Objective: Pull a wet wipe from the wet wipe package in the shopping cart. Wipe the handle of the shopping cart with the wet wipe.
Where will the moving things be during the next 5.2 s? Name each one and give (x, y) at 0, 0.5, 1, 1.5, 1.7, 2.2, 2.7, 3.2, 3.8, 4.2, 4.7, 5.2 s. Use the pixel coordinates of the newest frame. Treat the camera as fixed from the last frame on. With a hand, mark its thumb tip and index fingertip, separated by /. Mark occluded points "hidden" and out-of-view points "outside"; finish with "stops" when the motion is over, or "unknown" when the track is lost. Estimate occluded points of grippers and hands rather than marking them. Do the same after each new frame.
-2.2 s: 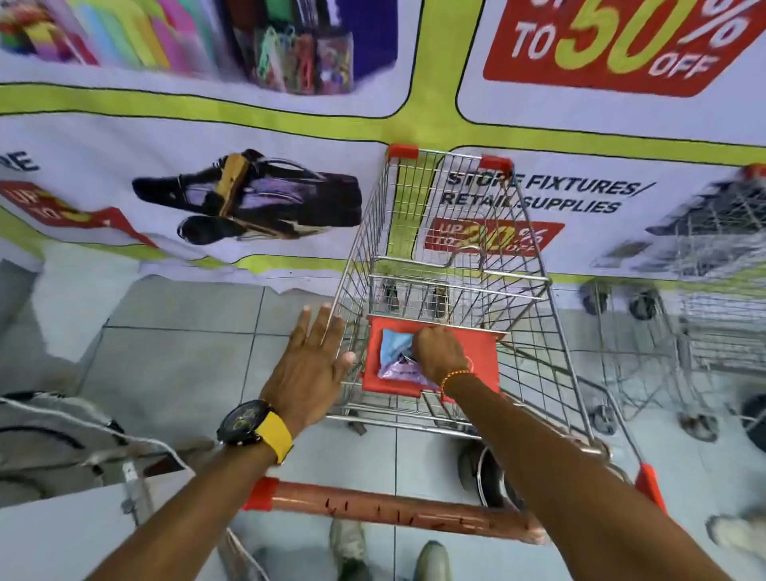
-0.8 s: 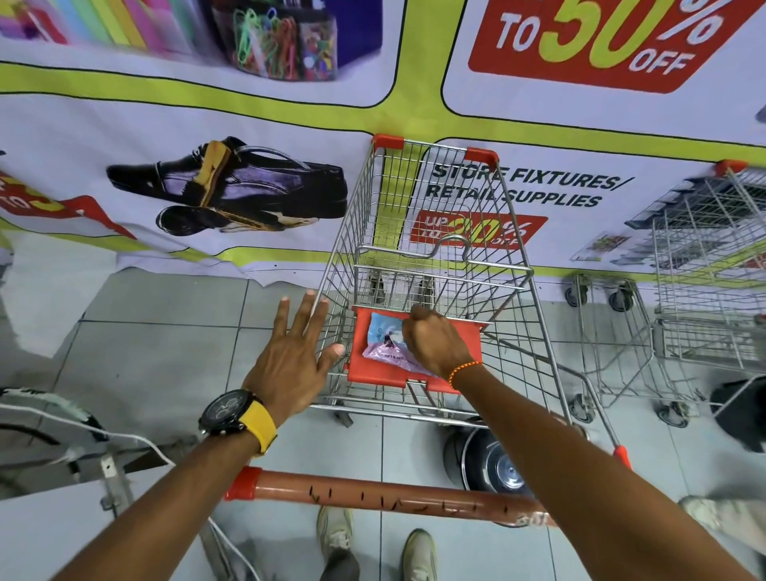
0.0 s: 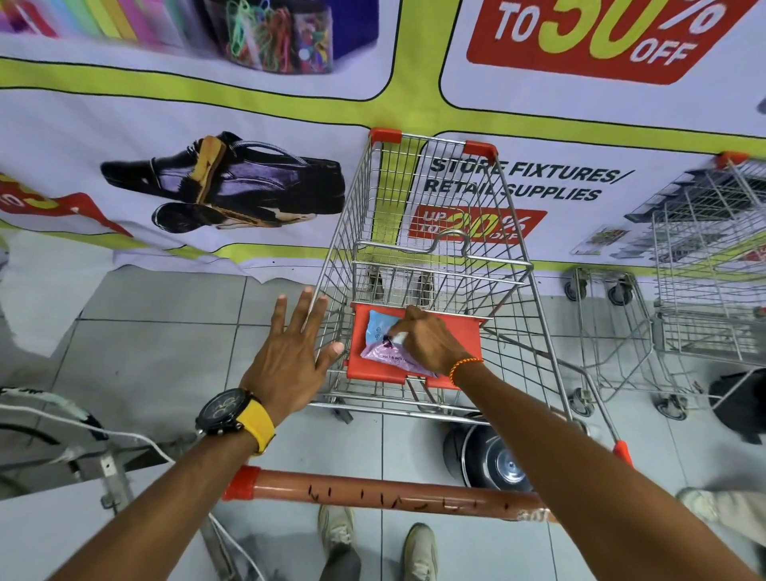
white wet wipe: hidden (397, 334) (406, 332) (405, 328) (408, 334) (403, 336) (405, 327) (454, 339) (416, 318) (403, 336) (403, 333) (403, 329)
blue and pink wet wipe package: (391, 343) (391, 343) (394, 344) (398, 347) (401, 345) (424, 356) (424, 356) (424, 356) (424, 356) (409, 360) (402, 337) (404, 339)
left hand: (342, 342)/(322, 296) (345, 343)/(323, 294) (344, 343)/(322, 294) (346, 346)/(326, 299) (342, 343)/(333, 308) (376, 334)/(386, 327) (378, 323)/(368, 322) (370, 323)/(384, 324) (386, 321)/(398, 321) (397, 345)/(394, 339) (388, 348)/(389, 341) (387, 354)/(396, 329)
right hand: (406, 341)/(391, 336) (406, 338)/(407, 334) (413, 331)/(407, 325) (412, 307)/(417, 320) (409, 307)/(406, 314) (410, 304)/(403, 309) (424, 302)/(420, 302) (472, 316)/(457, 314) (426, 327)/(427, 320) (398, 350)/(410, 345) (405, 350)/(406, 343) (415, 332)/(411, 321)

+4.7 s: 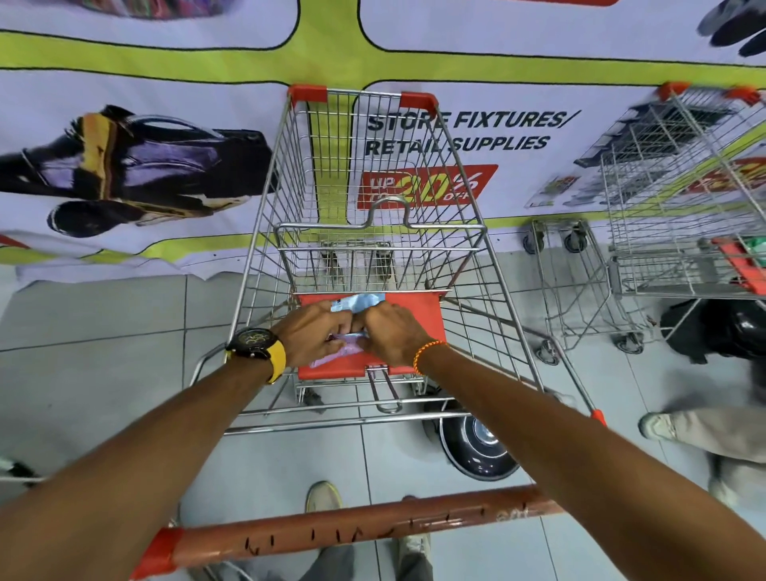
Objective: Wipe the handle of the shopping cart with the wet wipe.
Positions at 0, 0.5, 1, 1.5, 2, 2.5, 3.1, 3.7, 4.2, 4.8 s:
white wet wipe: (353, 320) (352, 317) (361, 314) (325, 370) (322, 523) (313, 555) (309, 567) (329, 543) (466, 513) (363, 530)
blue and pink wet wipe package: (348, 328) (353, 330) (345, 346) stops
left hand: (338, 341)/(339, 332) (338, 347)/(345, 317) (346, 321)/(346, 320) (348, 373)/(343, 362) (214, 502)/(238, 486) (245, 519)/(206, 561) (212, 577)/outside (160, 511)/(201, 420) (161, 487)/(190, 419) (179, 477)/(192, 420)
right hand: (358, 340)/(358, 331) (365, 319)/(359, 306) (375, 313)/(380, 269) (365, 399)/(358, 405) (449, 535)/(454, 499) (427, 521)/(422, 532) (239, 575)/(253, 547) (264, 553)/(272, 494) (422, 518)/(420, 470) (311, 540)/(305, 488)

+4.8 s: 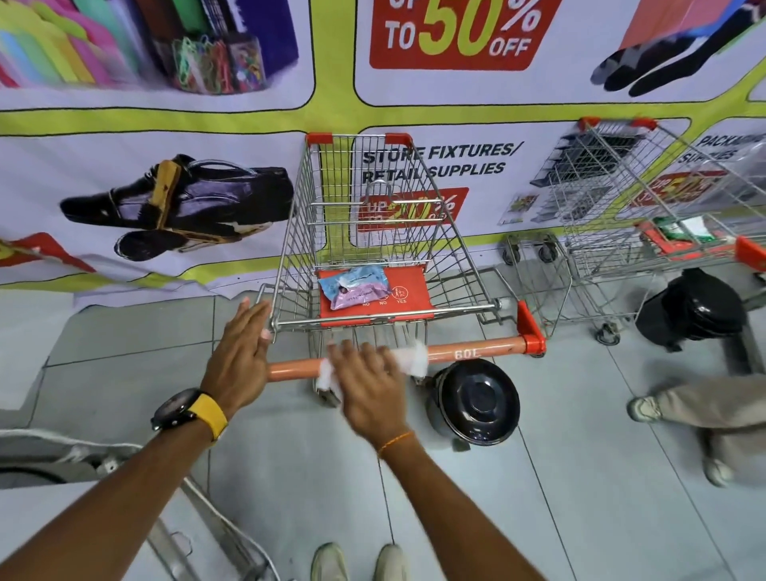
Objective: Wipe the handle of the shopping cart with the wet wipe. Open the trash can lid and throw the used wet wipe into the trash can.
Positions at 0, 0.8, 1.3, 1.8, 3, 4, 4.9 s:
white wet wipe: (376, 365) (381, 364) (427, 354) (481, 347) (474, 352) hidden (630, 352)
left hand: (264, 327)/(268, 303) (264, 332)/(268, 305) (268, 331)/(270, 305) (268, 330)/(269, 304) (272, 333)/(271, 308) (309, 345)/(302, 310) (557, 333)/(548, 299)
right hand: (343, 371)/(338, 340) (347, 369)/(341, 340) (384, 367)/(378, 337) (446, 356)/(443, 330) (430, 351)/(428, 328) (531, 352)/(527, 319) (632, 352)/(632, 364)

